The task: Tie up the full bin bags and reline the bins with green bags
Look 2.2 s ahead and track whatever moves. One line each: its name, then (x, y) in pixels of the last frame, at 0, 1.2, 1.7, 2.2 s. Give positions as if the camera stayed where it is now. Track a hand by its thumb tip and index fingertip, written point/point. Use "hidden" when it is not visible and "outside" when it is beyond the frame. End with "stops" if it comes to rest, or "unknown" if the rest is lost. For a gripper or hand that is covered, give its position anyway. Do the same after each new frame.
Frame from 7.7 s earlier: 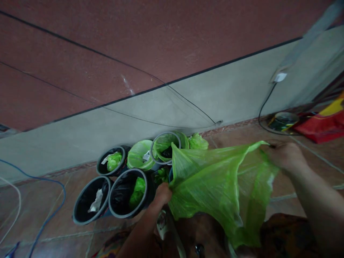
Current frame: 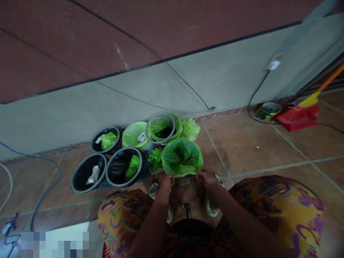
right hand: (197, 172)/(198, 171) (196, 164)/(196, 165) unknown

